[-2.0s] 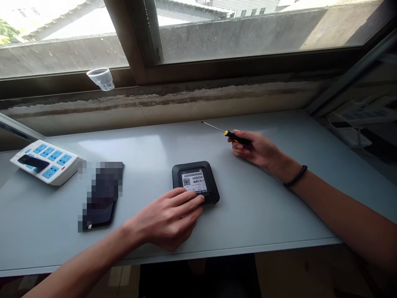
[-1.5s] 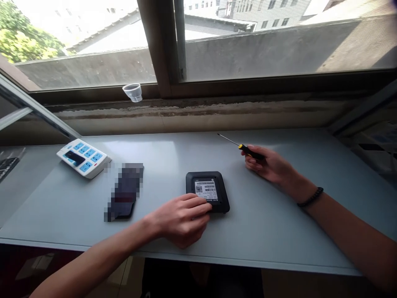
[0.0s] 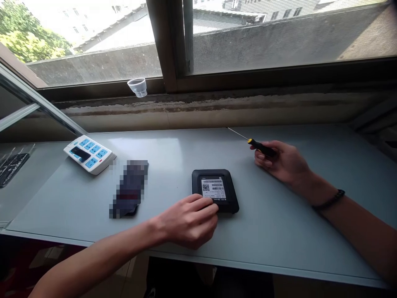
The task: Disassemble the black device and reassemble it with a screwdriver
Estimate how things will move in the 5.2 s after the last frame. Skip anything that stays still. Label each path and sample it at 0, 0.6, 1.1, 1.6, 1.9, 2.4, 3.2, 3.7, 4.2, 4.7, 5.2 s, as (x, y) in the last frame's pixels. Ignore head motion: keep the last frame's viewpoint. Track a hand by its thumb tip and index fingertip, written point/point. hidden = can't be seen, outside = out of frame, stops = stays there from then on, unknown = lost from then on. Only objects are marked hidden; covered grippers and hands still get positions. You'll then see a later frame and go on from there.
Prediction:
black and yellow screwdriver: (253, 143) (251, 143) (251, 144) (252, 143) (252, 147) (263, 156) (243, 149) (238, 154) (238, 159) (241, 153) (238, 152)
left hand: (214, 221)/(209, 224) (212, 218)/(208, 223) (213, 220)/(210, 224) (202, 198)/(210, 189) (208, 204)/(201, 169) (209, 202)/(201, 169) (208, 203)/(205, 168) stops
right hand: (259, 140)/(248, 143) (258, 142)/(248, 144) (260, 144)/(253, 150) (260, 144)/(261, 149) (261, 143)/(259, 147) (255, 146)/(261, 155) (233, 152)/(245, 158) (229, 156)/(241, 161) (229, 163)/(238, 161) (226, 155)/(245, 157) (228, 155)/(237, 156)

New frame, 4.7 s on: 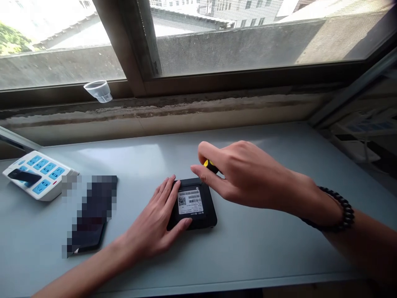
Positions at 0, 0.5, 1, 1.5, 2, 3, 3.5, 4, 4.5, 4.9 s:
left hand: (185, 220)/(181, 181) (184, 220)/(180, 183) (186, 220)/(181, 182) (188, 220)/(181, 182) (189, 228)/(175, 180) (189, 228)/(177, 184) (189, 231)/(178, 184) (186, 230)/(177, 185) (188, 231)/(177, 185) (190, 230)/(177, 184)
right hand: (194, 170)/(214, 170) (197, 169)/(207, 168) (200, 162)/(209, 165) (193, 166)/(213, 168) (196, 165)/(218, 166) (193, 166)/(217, 165) (192, 172)/(205, 170) (198, 167)/(216, 170) (200, 166)/(204, 166) (195, 162)/(210, 166)

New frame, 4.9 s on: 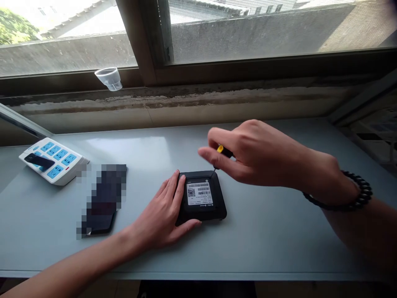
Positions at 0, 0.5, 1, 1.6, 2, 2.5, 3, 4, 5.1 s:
black and yellow screwdriver: (222, 152) (221, 160) (226, 154) (219, 160) (226, 155) (226, 149) (223, 153) (227, 150) (226, 148)
right hand: (210, 152)/(225, 156) (214, 163)/(220, 162) (213, 153)/(226, 153) (214, 148)/(225, 153) (217, 158)/(222, 156) (211, 147)/(226, 149) (216, 157)/(220, 150) (220, 146)/(224, 147) (219, 148)/(225, 144)

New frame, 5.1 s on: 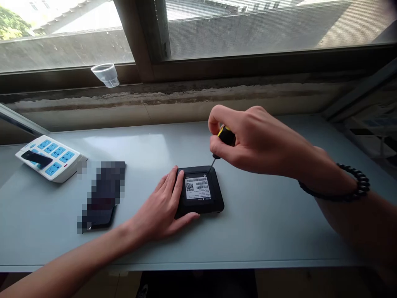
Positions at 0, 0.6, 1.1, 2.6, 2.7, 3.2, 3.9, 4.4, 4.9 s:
black and yellow screwdriver: (223, 142) (228, 130) (240, 129) (252, 148) (246, 153) (227, 169) (231, 183) (228, 200) (226, 193)
left hand: (196, 214)/(186, 171) (192, 208)/(184, 168) (191, 173)/(191, 164) (181, 156)/(176, 163) (192, 177)/(188, 169) (193, 211)/(191, 170) (199, 213)/(189, 173) (197, 212)/(190, 173) (195, 209)/(195, 174)
right hand: (216, 142)/(221, 138) (223, 127)/(229, 125) (231, 124)/(243, 120) (234, 150)/(241, 148) (231, 156)/(236, 156) (219, 170)/(221, 172) (216, 180)/(252, 190) (226, 199)/(239, 205) (218, 194)/(242, 202)

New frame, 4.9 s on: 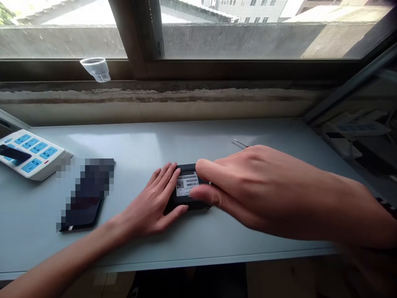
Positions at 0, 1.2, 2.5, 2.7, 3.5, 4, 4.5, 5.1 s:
black and yellow screwdriver: (213, 185) (220, 179) (217, 173) (216, 174) (217, 186) (220, 181) (225, 188) (220, 177)
right hand: (206, 187)/(227, 193) (215, 180)/(220, 185) (201, 174)/(220, 177) (209, 178)/(222, 180) (210, 180)/(241, 189) (215, 179)/(219, 185) (200, 186)/(222, 191) (211, 177)/(218, 180)

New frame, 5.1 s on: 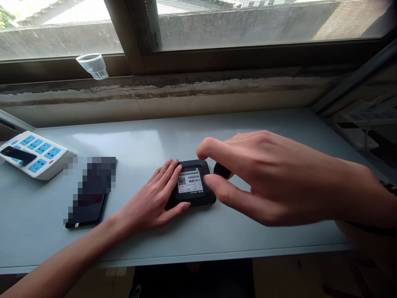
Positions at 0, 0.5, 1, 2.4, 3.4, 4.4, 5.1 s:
black and yellow screwdriver: (221, 172) (224, 178) (223, 175) (224, 177) (224, 175) (214, 180) (220, 172)
right hand: (211, 173)/(220, 175) (217, 176)/(230, 183) (208, 179)/(222, 179) (212, 176)/(223, 181) (209, 173)/(229, 181) (204, 176)/(218, 180) (209, 168)/(221, 173)

